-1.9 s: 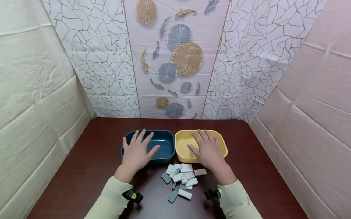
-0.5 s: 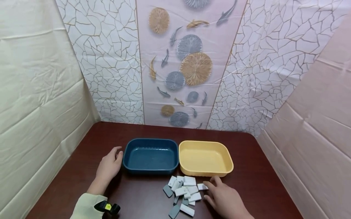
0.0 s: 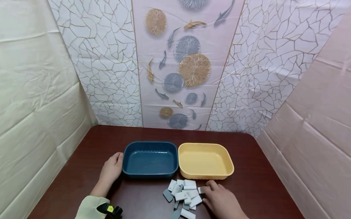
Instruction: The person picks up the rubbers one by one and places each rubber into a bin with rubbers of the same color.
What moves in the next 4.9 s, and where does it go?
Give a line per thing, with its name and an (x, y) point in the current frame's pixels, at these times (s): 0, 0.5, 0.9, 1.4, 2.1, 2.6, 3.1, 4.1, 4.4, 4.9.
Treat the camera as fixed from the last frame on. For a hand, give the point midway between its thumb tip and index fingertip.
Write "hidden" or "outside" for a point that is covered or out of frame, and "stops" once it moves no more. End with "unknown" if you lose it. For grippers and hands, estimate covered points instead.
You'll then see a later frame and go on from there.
white rectangular eraser: (201, 190) (201, 191) (201, 191) (205, 191) (201, 186) (186, 170) (158, 153) (133, 158) stops
right hand: (204, 194) (204, 194) (204, 193) (208, 192) (203, 188) (187, 170) (161, 154) (137, 159) stops

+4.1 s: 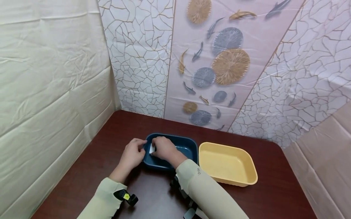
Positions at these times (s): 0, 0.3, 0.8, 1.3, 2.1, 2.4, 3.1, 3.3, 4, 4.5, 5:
white rectangular eraser: (196, 195) (196, 195) (196, 195) (196, 195) (196, 195) (196, 195) (193, 188) (193, 188) (182, 164) (168, 146) (160, 149)
right hand: (156, 150) (155, 151) (155, 150) (171, 158) (203, 189) (199, 194) (201, 197) (200, 198) (183, 165) (170, 148) (163, 150)

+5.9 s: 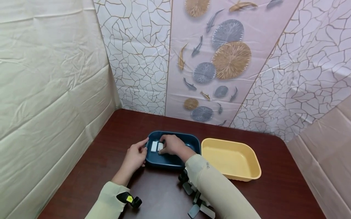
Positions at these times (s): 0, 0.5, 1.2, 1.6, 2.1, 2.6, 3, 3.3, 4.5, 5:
white rectangular eraser: (214, 191) (214, 191) (214, 191) (214, 191) (214, 191) (217, 187) (214, 177) (207, 168) (174, 148) (169, 148)
right hand: (163, 146) (177, 141) (215, 178) (220, 190) (218, 192) (219, 188) (215, 178) (208, 169) (175, 150) (171, 150)

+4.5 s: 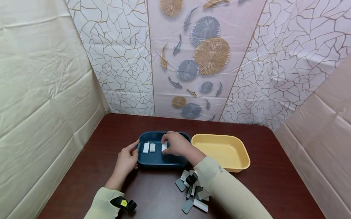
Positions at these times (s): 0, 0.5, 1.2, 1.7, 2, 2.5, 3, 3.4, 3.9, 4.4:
white rectangular eraser: (203, 195) (203, 195) (203, 195) (203, 195) (203, 195) (204, 194) (209, 192) (198, 171) (180, 150) (168, 145)
right hand: (166, 148) (162, 149) (162, 148) (193, 156) (209, 184) (206, 192) (210, 190) (199, 170) (179, 149) (169, 144)

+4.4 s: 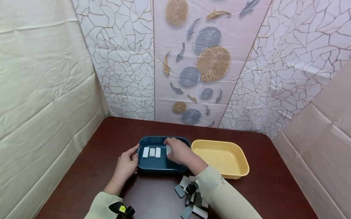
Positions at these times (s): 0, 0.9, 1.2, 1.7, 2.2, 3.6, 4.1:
right hand: (169, 149) (164, 151) (164, 151) (165, 151) (186, 148) (197, 196) (196, 195)

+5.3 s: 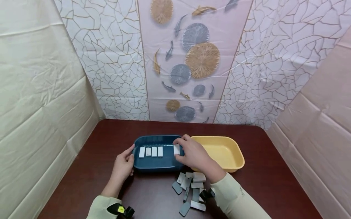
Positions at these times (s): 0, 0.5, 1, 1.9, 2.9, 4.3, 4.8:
white rectangular eraser: (177, 149) (170, 149) (167, 151) stops
white rectangular eraser: (199, 179) (199, 179) (199, 179) (199, 179) (199, 179) (203, 176) (197, 166)
right hand: (177, 150) (171, 149) (168, 150) (169, 148) (201, 177) (207, 178) (200, 166)

